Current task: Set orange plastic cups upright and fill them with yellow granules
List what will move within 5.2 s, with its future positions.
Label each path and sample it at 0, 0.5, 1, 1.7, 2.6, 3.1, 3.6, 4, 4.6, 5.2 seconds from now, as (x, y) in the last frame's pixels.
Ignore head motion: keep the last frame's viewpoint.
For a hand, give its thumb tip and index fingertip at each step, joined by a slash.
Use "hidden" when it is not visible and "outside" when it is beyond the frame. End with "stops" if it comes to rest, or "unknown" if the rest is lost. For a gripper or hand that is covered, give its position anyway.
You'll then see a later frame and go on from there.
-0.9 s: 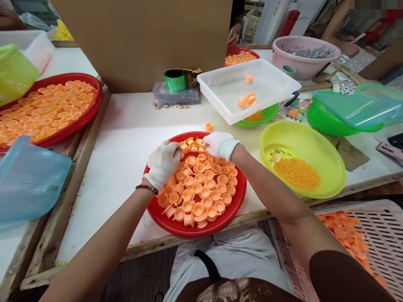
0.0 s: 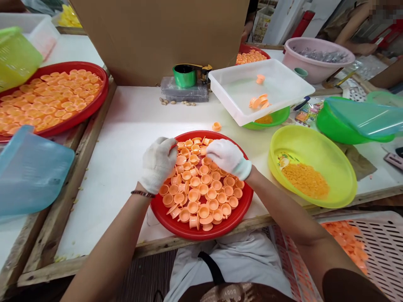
small orange plastic cup: hidden hidden hidden hidden (187, 165) (254, 79) stops
left hand: (176, 147)/(178, 147) (171, 148)/(175, 148) (170, 150)/(172, 151) (166, 156)/(168, 158) (167, 172)/(164, 173) (172, 176)/(173, 182) (174, 184)/(176, 181) (169, 182)/(173, 178) (181, 186)/(183, 182) (205, 154)/(208, 153)
right hand: (206, 154)/(206, 156) (225, 115)/(220, 114) (189, 143)/(189, 148) (185, 161)/(185, 159) (183, 163)/(182, 169) (212, 143)/(202, 142) (199, 171)/(199, 176) (191, 181)/(186, 185) (193, 194)/(192, 195) (237, 150)/(235, 151)

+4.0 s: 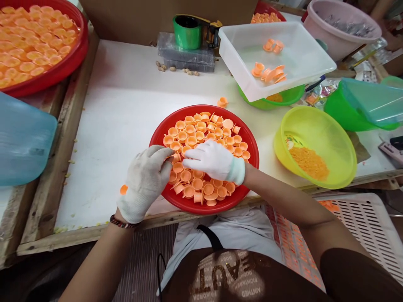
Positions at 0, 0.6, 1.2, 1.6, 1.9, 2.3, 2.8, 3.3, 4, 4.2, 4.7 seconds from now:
left hand: (172, 158)/(175, 154) (184, 163)/(185, 160) (211, 131)/(213, 130) (213, 121)/(211, 124) (216, 109)/(209, 114) (210, 110)/(208, 114) (221, 115)/(221, 117) (229, 122)/(227, 122) (187, 178)/(184, 177) (203, 196)/(196, 197) (203, 202)/(205, 202)
right hand: (195, 158)/(189, 162) (197, 172)/(195, 173) (243, 129)/(240, 131) (231, 124)/(226, 123) (231, 120)/(228, 123) (234, 117)/(227, 117) (237, 126)/(237, 128) (240, 125)/(235, 120) (229, 131)/(230, 117) (236, 124)/(239, 113) (210, 110)/(206, 111)

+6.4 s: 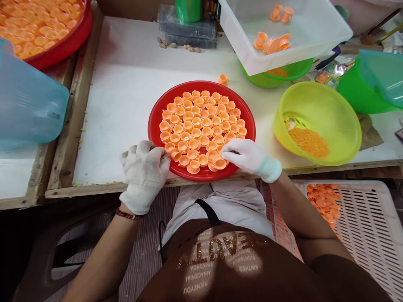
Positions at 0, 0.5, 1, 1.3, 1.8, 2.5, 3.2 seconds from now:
left hand: (167, 155)/(164, 156) (189, 167)/(189, 169) (187, 163)/(187, 162) (179, 164)/(180, 156) (173, 157)/(169, 156) (172, 149)/(168, 145) (175, 156)/(174, 154)
right hand: (224, 156)/(228, 164) (207, 157)/(210, 159) (206, 162)/(209, 164) (234, 158)/(226, 155) (231, 162)/(225, 159) (227, 155)/(225, 142) (211, 144)/(215, 120)

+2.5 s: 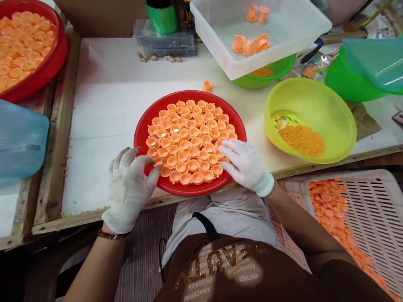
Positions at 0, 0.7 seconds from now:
left hand: (161, 166)/(156, 163) (164, 173)/(163, 171)
right hand: (218, 165)/(215, 152) (202, 155)/(203, 129)

